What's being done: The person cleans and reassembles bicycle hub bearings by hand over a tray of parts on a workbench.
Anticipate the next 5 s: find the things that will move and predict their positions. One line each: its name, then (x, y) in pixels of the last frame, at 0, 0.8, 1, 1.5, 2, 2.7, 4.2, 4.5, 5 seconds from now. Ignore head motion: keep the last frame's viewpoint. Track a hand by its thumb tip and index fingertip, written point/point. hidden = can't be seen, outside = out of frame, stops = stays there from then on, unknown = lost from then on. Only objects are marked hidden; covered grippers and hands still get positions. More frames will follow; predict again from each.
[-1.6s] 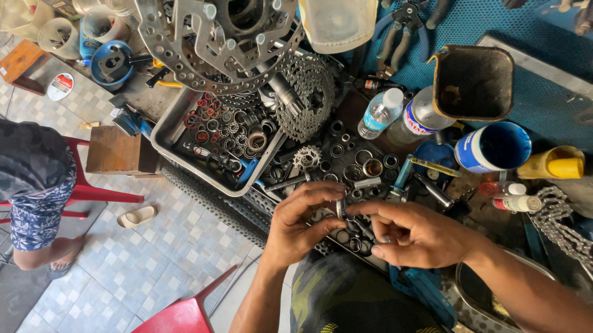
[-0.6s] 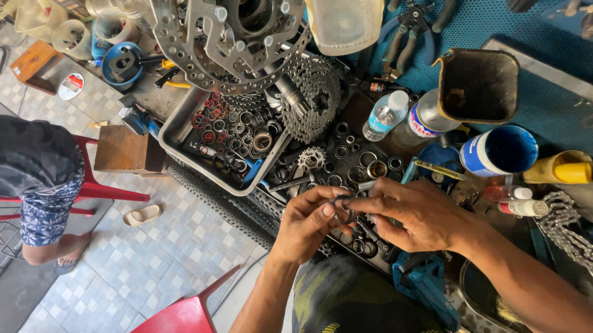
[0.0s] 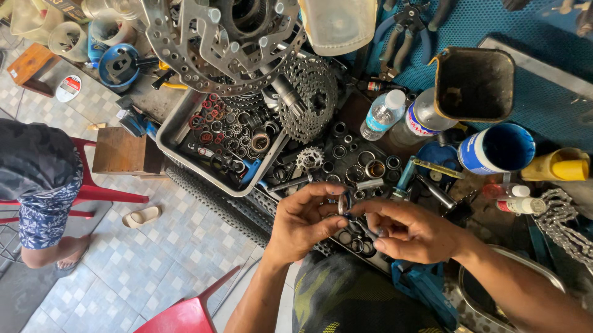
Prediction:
steel hub bearing: (343, 204) (303, 199) (304, 200) (304, 200) (303, 201) (305, 207) (303, 214) (302, 212) (303, 203)
left hand: (340, 223)/(340, 190) (295, 208)/(295, 189) (295, 208)/(297, 190) (296, 207)/(298, 189) (291, 207)/(296, 190) (295, 209)/(303, 195) (295, 212)/(304, 200) (293, 212)/(301, 200) (295, 202)/(300, 193)
right hand: (382, 246)/(352, 212) (337, 175)/(329, 157) (335, 176)/(328, 154) (335, 177)/(332, 153) (333, 177)/(328, 146) (336, 176)/(326, 146) (336, 180)/(336, 149) (334, 177)/(334, 146) (336, 175)/(342, 138)

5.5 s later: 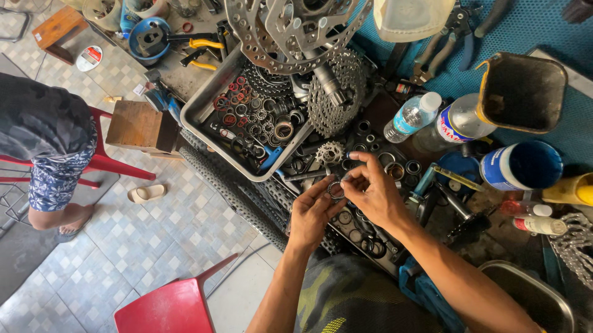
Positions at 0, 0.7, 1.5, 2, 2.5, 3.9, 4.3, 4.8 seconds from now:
steel hub bearing: (335, 191) (331, 192) (401, 220) (417, 219) (306, 202) (309, 209) stops
left hand: (327, 193)/(333, 177) (322, 197)/(329, 182) (392, 225)/(393, 209) (405, 224)/(406, 214) (308, 218)/(299, 189) (309, 230)/(306, 192) stops
right hand: (344, 186)/(352, 156) (340, 191)/(345, 158) (424, 237)/(431, 196) (429, 214)/(439, 180) (356, 227)/(341, 193) (350, 217)/(319, 206) (352, 227)/(324, 215) (352, 229)/(324, 207)

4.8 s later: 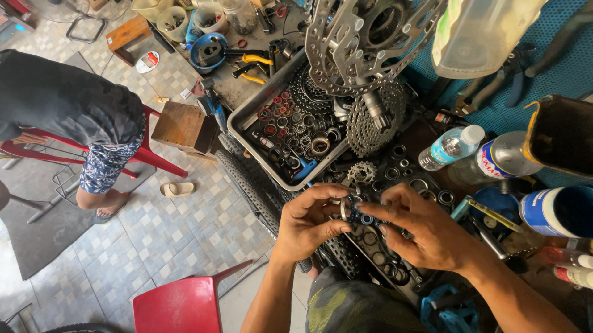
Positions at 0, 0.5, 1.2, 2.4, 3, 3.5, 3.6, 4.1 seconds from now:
left hand: (345, 227)/(342, 193) (356, 228)/(354, 199) (335, 201)/(347, 194) (346, 219)/(343, 193) (333, 202)/(346, 193) (338, 205)/(347, 191) (340, 206)/(347, 190) (347, 216)/(344, 189)
right hand: (383, 236)/(359, 209) (416, 222)/(363, 209) (382, 213)/(351, 204) (415, 224)/(357, 203) (378, 213)/(346, 201) (373, 227)/(350, 198) (373, 228)/(351, 197) (372, 243)/(352, 207)

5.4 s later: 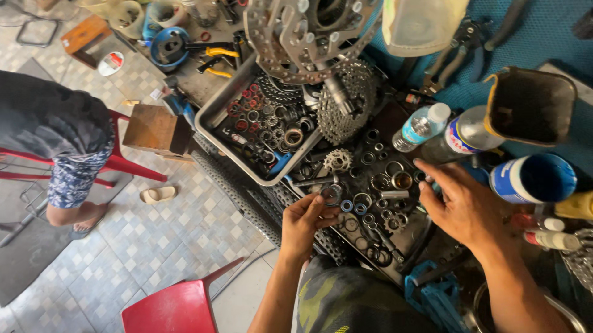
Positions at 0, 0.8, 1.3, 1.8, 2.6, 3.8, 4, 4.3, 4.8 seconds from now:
steel hub bearing: (331, 194) (321, 204) stops
left hand: (319, 197)/(329, 193) (315, 207)/(321, 204) (313, 207)/(320, 203) (314, 207)/(320, 203) (318, 206)/(323, 202) (316, 205)/(322, 202) (316, 205)/(322, 203) (316, 204)/(321, 202) (315, 202)/(321, 198)
right hand: (420, 187)/(417, 161) (409, 187)/(406, 171) (417, 181)/(417, 165) (422, 178)/(423, 165) (426, 183)/(427, 169) (435, 180)/(435, 166) (434, 179)/(435, 165) (432, 179)/(433, 165) (419, 182)/(419, 168)

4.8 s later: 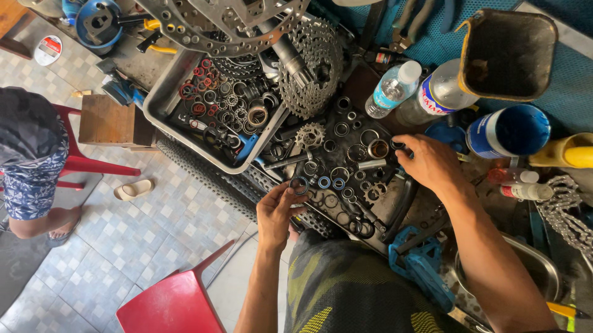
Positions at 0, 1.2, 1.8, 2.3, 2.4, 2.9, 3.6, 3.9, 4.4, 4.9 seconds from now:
steel hub bearing: (298, 186) (288, 180) (285, 187) (285, 186) (285, 186) (283, 188) (286, 190) (287, 190) (290, 188) (292, 188)
dark bearing seal ring: hidden hidden hidden hidden hidden hidden (325, 166) (338, 158) (339, 161) (355, 139)
left hand: (291, 189)/(297, 183) (280, 185)/(287, 179) (277, 191)/(284, 186) (278, 190)/(285, 184) (277, 190)/(284, 185) (274, 192)/(281, 186) (277, 193)/(284, 187) (278, 192)/(286, 187) (281, 191)/(289, 186) (284, 190)/(290, 185)
right hand: (397, 153)/(397, 138) (394, 153)/(393, 137) (401, 155)/(400, 139) (389, 146)/(390, 132) (385, 145)/(387, 133) (359, 151)/(360, 142) (319, 169)/(326, 165) (326, 162)/(332, 156) (343, 157)/(342, 155) (354, 136)/(353, 133)

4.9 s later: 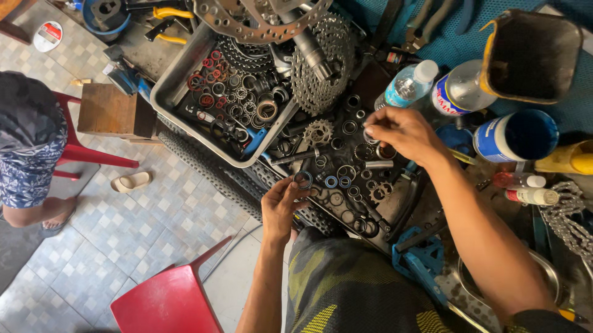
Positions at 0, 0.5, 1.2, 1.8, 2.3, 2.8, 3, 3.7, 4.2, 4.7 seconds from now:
steel hub bearing: (303, 180) (303, 180) (338, 177) (333, 178) (334, 181) (304, 193) (289, 192) (287, 190) (292, 190) (312, 181)
dark bearing seal ring: (371, 135) (355, 124) (340, 175) (334, 177) (335, 179) (386, 147) (404, 140) (395, 142) hidden hidden
left hand: (294, 182)/(300, 178) (294, 183)/(301, 179) (327, 180)/(333, 173) (323, 182)/(330, 173) (324, 185)/(331, 176) (296, 196)/(302, 191) (282, 195)/(289, 191) (279, 193)/(286, 188) (283, 192)/(290, 188) (303, 185)/(309, 179)
right hand: (369, 132)/(368, 128) (359, 131)/(357, 119) (344, 169)/(346, 162) (340, 178)/(340, 170) (340, 180)/(344, 177) (391, 151)/(388, 135) (405, 143)/(404, 129) (395, 145)/(395, 133) (351, 154)/(366, 135) (335, 190)/(332, 164)

